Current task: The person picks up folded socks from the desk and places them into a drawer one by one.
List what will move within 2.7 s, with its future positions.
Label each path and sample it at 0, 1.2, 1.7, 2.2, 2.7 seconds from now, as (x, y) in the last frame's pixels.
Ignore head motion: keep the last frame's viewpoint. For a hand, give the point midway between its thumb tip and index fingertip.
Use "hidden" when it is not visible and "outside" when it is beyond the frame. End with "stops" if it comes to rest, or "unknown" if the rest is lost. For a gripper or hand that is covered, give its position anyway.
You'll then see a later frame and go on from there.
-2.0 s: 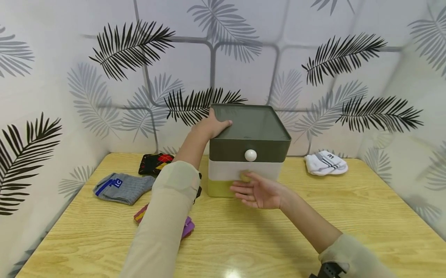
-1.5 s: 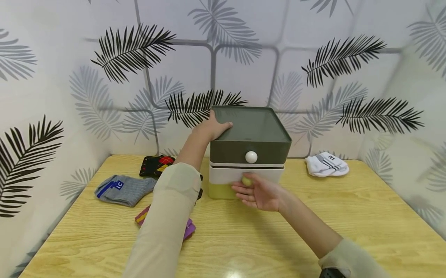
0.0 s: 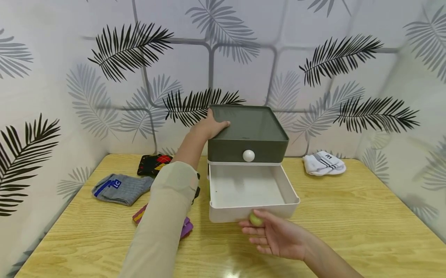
right hand: (247, 212) (250, 224) (248, 228) (247, 229) (253, 240)

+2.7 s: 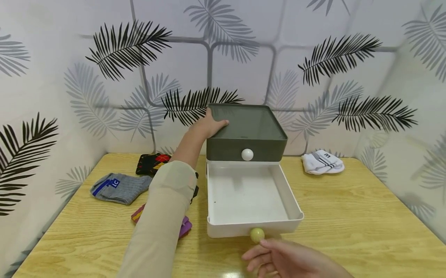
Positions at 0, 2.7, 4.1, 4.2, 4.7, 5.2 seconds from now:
folded white socks with black stripes: (323, 162) hidden (319, 172) (320, 171) (313, 177) (282, 190)

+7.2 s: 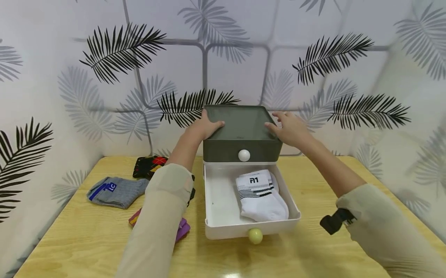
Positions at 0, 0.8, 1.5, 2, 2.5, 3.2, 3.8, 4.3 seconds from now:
folded purple socks with yellow stripes: (181, 229) (181, 229) (181, 229) (170, 228) (173, 221) (173, 224) (174, 227) (180, 222)
left hand: (216, 117) (211, 118) (191, 175) (168, 213) (169, 211) (171, 215) (174, 216) (181, 207)

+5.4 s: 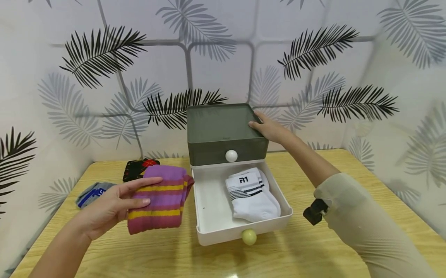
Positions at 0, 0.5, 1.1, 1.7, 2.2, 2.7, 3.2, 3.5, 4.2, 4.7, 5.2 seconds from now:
white drawer with a yellow-green knob: (225, 214) (225, 214) (225, 214) (225, 214) (225, 214) (225, 214) (233, 221) (231, 210) (229, 192) (226, 176) (225, 169)
folded purple socks with yellow stripes: (159, 198) (196, 201) (224, 194) (224, 197) (217, 195) (217, 195) (217, 195) (217, 195) (217, 195) (217, 195) hidden
left hand: (164, 185) (196, 187) (222, 185) (220, 199) (252, 226) (267, 247) (258, 220) (257, 210) (249, 191) (242, 175) (241, 169)

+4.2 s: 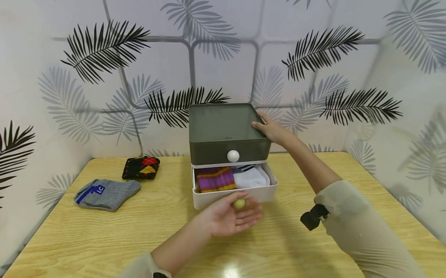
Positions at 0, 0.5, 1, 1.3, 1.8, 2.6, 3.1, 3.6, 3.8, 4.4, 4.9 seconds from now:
white drawer with a yellow-green knob: (232, 194) (228, 176) (227, 170) stops
yellow-green drawer with a dark knob: hidden (253, 188) (253, 188) (253, 188) (253, 188) (224, 189) (227, 195) (228, 198) (229, 199) stops
left hand: (251, 192) (244, 176) (242, 170) (243, 173) (242, 188) (236, 186) (237, 194) (238, 199) (238, 201) (240, 205) (240, 207)

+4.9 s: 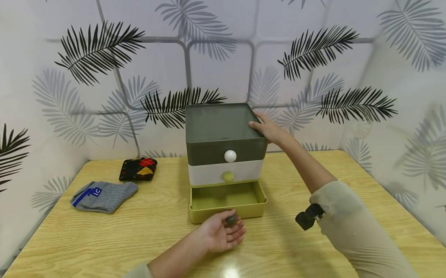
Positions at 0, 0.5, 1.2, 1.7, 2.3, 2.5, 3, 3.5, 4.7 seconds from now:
yellow-green drawer with a dark knob: (227, 202) (228, 203) (228, 205) (229, 206) (229, 208) (229, 209) (229, 211) (232, 218) (233, 221)

